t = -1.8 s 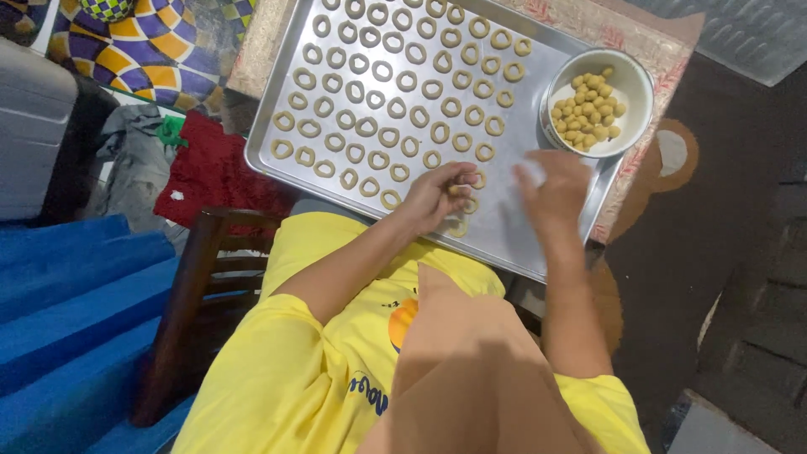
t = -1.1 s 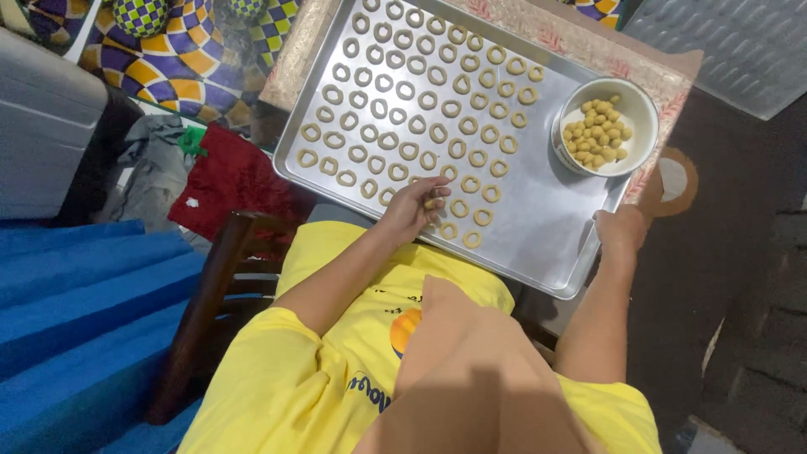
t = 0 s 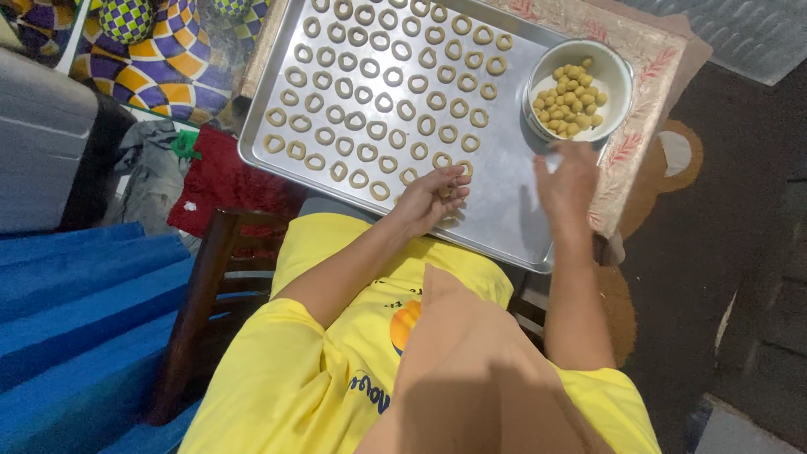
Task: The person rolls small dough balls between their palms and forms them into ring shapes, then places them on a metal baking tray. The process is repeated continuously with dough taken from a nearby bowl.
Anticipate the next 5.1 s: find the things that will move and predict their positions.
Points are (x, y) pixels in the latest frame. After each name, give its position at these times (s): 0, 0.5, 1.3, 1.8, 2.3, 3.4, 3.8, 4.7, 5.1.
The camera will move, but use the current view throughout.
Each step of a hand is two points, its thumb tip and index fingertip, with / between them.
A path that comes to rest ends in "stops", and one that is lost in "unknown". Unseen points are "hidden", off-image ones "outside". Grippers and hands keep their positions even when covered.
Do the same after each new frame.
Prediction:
small yellow dough piece: (445, 192) (452, 192) (455, 184) hidden hidden (444, 158) hidden hidden hidden
left hand: (452, 176)/(460, 169) (461, 179)/(469, 167) (461, 177)/(481, 146) (410, 104)/(481, 95) (403, 104)/(472, 95) (400, 107)/(461, 99) (403, 110)/(459, 102) (399, 110)/(462, 104) (396, 113)/(459, 107)
right hand: (540, 161)/(551, 150) (554, 147)/(563, 145) (523, 143)/(541, 124) (444, 204)/(464, 136) (432, 204)/(455, 143) (424, 215)/(440, 148) (410, 240)/(415, 170) (403, 244)/(410, 174) (415, 225)/(428, 159)

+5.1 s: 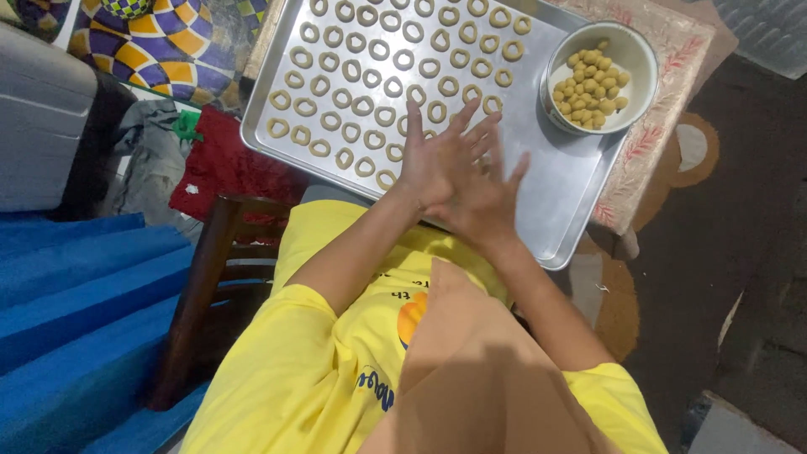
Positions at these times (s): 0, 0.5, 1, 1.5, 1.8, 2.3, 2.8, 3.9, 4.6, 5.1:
small yellow dough piece: hidden hidden (449, 169) (447, 164) (448, 166) (448, 165) (449, 165) (470, 170) (488, 144) (491, 177)
left hand: (407, 101)/(475, 97) (412, 103)/(475, 98) (412, 104)/(479, 101) (408, 106)/(480, 101) (411, 110)/(480, 105) (411, 107)/(475, 102) (415, 111)/(478, 107) (438, 117)/(505, 121) (491, 147)/(493, 135) (482, 162)/(484, 159)
right hand: (423, 220)/(439, 152) (415, 240)/(425, 163) (425, 226)/(446, 148) (426, 213)/(449, 142) (426, 208)/(451, 142) (411, 240)/(418, 164) (428, 216)/(450, 140) (460, 169)/(474, 162) (481, 173)/(484, 154) (504, 184)/(500, 178)

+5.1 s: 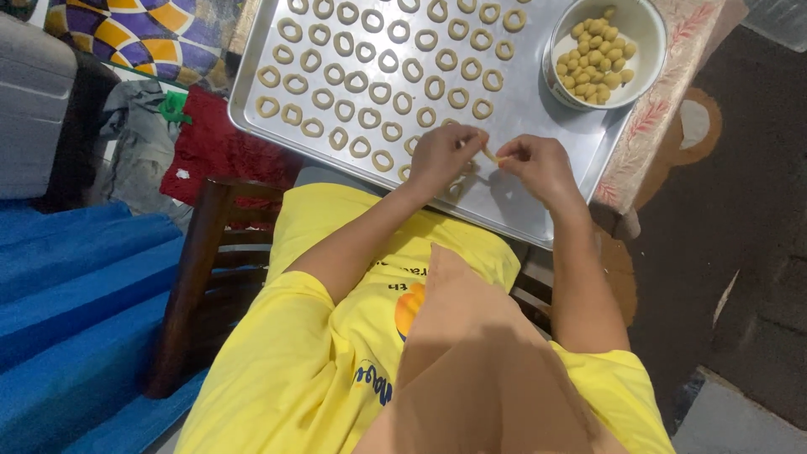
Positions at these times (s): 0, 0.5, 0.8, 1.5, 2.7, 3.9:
small yellow dough piece: (490, 155) (493, 191) (492, 190) (484, 183) (479, 195) (478, 206)
left hand: (481, 139)/(482, 136) (487, 185)/(476, 179) (485, 177)/(479, 173) (470, 160)/(474, 157) (470, 195)/(474, 200) (474, 194)/(474, 190)
right hand: (504, 162)/(500, 156) (501, 185)/(504, 182) (507, 183)/(509, 186) (494, 178)/(490, 173) (481, 192)/(485, 188) (494, 201)/(500, 203)

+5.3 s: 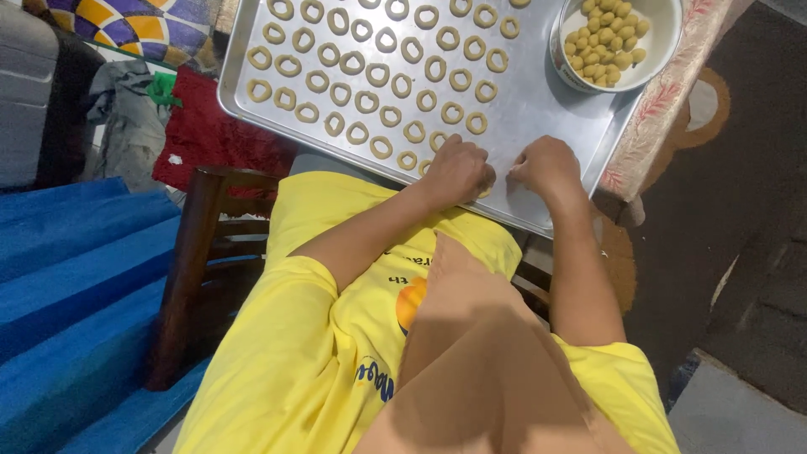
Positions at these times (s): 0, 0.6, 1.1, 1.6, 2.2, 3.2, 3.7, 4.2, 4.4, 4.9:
small yellow dough piece: hidden hidden hidden hidden (618, 63) hidden hidden (473, 145) hidden hidden
left hand: (485, 181)/(485, 181) (482, 174)/(482, 173) (480, 184)/(476, 190) (475, 173)/(476, 174) (483, 166)/(487, 161) (430, 67)/(499, 64) (430, 64)/(505, 59) (431, 77)/(511, 77) (422, 75)/(495, 70) (423, 72)/(494, 66)
right hand: (517, 168)/(519, 169) (522, 163)/(524, 163) (505, 200)/(504, 191) (515, 188)/(516, 186) (624, 61)/(617, 57) (438, 205)/(453, 135) (437, 191)/(468, 130) (442, 196)/(476, 123) (428, 200)/(463, 127) (421, 220)/(447, 142)

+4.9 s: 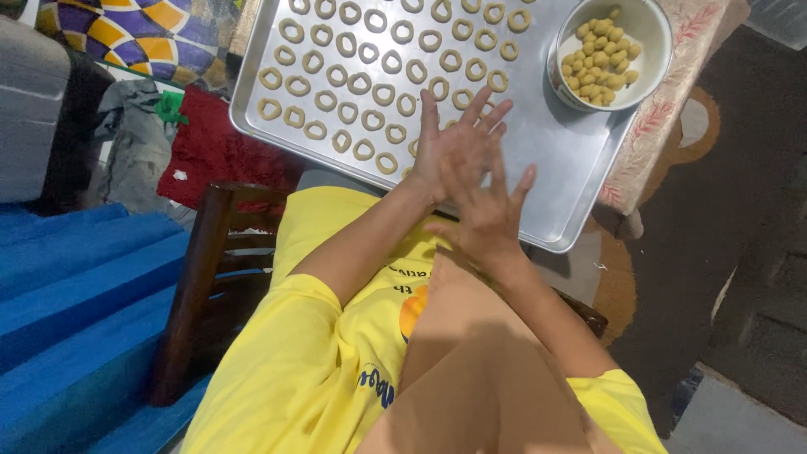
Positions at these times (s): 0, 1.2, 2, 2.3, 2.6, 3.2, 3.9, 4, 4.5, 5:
small yellow dough piece: hidden hidden hidden hidden hidden hidden (447, 165) (448, 165) (457, 164) (472, 156)
left hand: (420, 92)/(487, 86) (416, 89)/(487, 90) (425, 93)/(495, 95) (421, 93)/(490, 96) (423, 97)/(491, 99) (428, 97)/(497, 100) (425, 100)/(495, 104) (428, 99)/(496, 103) (430, 105)/(501, 109) (421, 100)/(492, 100)
right hand: (420, 232)/(444, 157) (427, 221)/(451, 153) (424, 241)/(439, 165) (429, 228)/(444, 155) (424, 238)/(437, 166) (433, 223)/(451, 151) (433, 223)/(450, 152) (424, 235)/(439, 159) (443, 215)/(462, 143) (423, 238)/(434, 163)

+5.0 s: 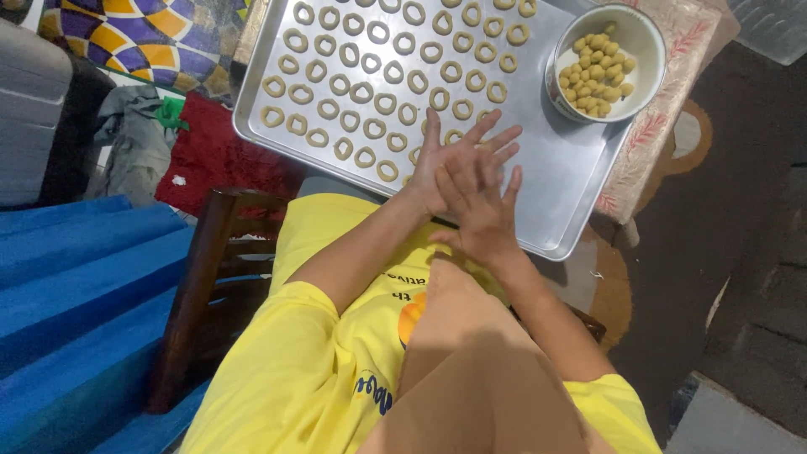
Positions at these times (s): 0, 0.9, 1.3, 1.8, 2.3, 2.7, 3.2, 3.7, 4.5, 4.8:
small yellow dough piece: (477, 164) (504, 151) (496, 195) (496, 189) (494, 182) (494, 180) (489, 182) (487, 182) (487, 182) hidden
small yellow dough piece: hidden hidden hidden hidden hidden hidden hidden hidden (587, 93) (452, 162)
left hand: (427, 108)/(496, 109) (510, 156)/(512, 149) (488, 173)/(481, 177) (487, 172)/(484, 168) (487, 170)/(485, 168) (489, 169)/(488, 169) (484, 169)/(483, 173) (475, 143)/(479, 128) (439, 101)/(484, 98) (419, 98)/(478, 90)
right hand: (426, 244)/(438, 170) (501, 168)/(501, 155) (502, 200)/(502, 196) (511, 185)/(516, 188) (503, 183)/(506, 181) (501, 179)/(501, 176) (498, 175)/(500, 176) (580, 133)/(581, 130) (569, 83)/(573, 78) (433, 209)/(453, 158)

